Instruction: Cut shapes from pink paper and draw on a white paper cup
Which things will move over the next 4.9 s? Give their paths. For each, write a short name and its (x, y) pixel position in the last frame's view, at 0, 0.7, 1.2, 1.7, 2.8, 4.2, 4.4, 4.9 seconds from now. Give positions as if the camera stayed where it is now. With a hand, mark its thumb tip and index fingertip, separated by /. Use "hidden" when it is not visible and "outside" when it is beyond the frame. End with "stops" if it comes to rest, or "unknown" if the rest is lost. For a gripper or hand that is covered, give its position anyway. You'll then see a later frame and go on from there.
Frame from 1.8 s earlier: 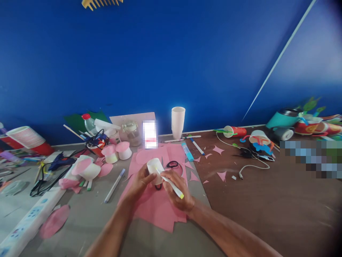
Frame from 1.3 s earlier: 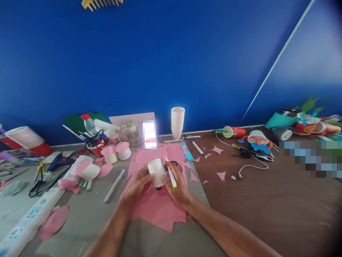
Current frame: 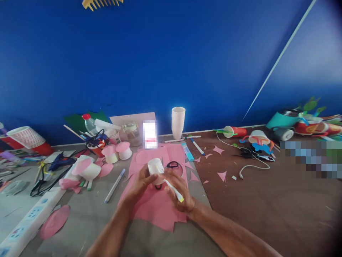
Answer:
white marker pen: (173, 188) (172, 185) (173, 176) (171, 182) (169, 188) stops
right hand: (167, 187)/(160, 175) (166, 182)/(160, 173) (167, 174)/(165, 163) (164, 179)/(161, 169) (162, 186)/(158, 175) (162, 187)/(156, 176) stops

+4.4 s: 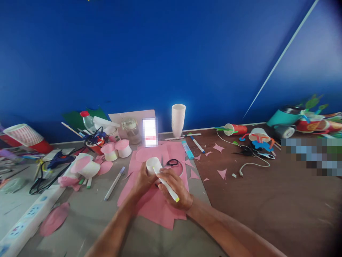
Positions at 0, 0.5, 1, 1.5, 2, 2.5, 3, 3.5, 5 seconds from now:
white marker pen: (168, 186) (168, 186) (168, 186) (170, 185) (171, 185) (172, 183) (173, 181) (171, 186) (172, 184)
right hand: (161, 185)/(155, 175) (161, 184)/(155, 174) (161, 184)/(154, 175) (162, 184)/(156, 174) (164, 181)/(158, 173) (165, 178)/(160, 171) (166, 178)/(160, 171) (164, 183)/(158, 175) (164, 181)/(158, 176)

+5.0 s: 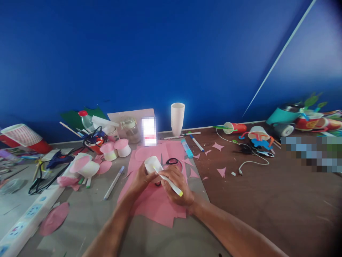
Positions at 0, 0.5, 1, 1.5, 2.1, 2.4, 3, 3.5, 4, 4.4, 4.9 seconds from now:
white marker pen: (171, 183) (173, 180) (173, 182) (170, 184) (172, 182) (173, 181) (171, 183) (174, 173) (171, 168) (173, 168) (174, 171)
right hand: (163, 180)/(157, 175) (165, 177)/(159, 172) (165, 179)/(160, 174) (162, 182)/(156, 175) (164, 178)/(158, 173) (165, 178)/(159, 173) (164, 180)/(158, 174) (170, 173)/(166, 160) (164, 171)/(163, 158) (164, 171)/(166, 155) (167, 172)/(167, 158)

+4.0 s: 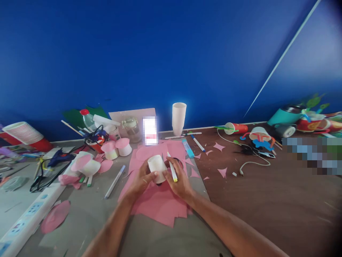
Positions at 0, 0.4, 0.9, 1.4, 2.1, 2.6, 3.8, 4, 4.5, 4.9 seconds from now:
white marker pen: (172, 168) (174, 167) (175, 170) (169, 183) (170, 185) (171, 187) (173, 185) (174, 185) (174, 181) (177, 179)
left hand: (158, 171)/(159, 159) (159, 167)/(158, 161) (159, 170)/(160, 161) (151, 177)/(158, 169) (156, 167)/(156, 158) (161, 169)/(157, 164) stops
right hand: (165, 170)/(165, 157) (165, 170)/(168, 155) (168, 171)/(168, 157) (165, 183)/(161, 170) (164, 183)/(160, 169) (162, 187)/(156, 175) (165, 180)/(158, 172) (165, 181)/(159, 173) (166, 178)/(160, 170) (169, 174)/(164, 168)

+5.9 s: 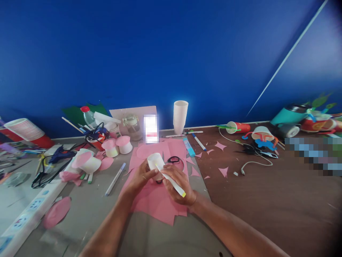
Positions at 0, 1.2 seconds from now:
right hand: (165, 180)/(159, 172) (169, 174)/(163, 169)

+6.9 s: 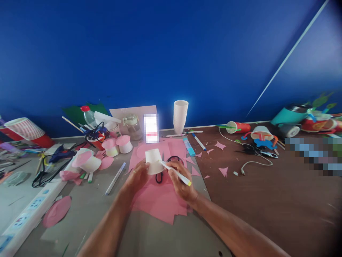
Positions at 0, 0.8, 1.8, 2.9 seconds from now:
white paper cup: (154, 161) (149, 158) (152, 157) (163, 155)
white marker pen: (177, 173) (178, 174) (177, 167) (175, 161)
left hand: (149, 163)/(152, 160) (144, 159)/(147, 158) (149, 158)/(152, 156) (153, 163)/(154, 157)
right hand: (170, 169)/(165, 167) (171, 169)/(166, 169) (171, 165)/(168, 155) (175, 165)/(169, 152)

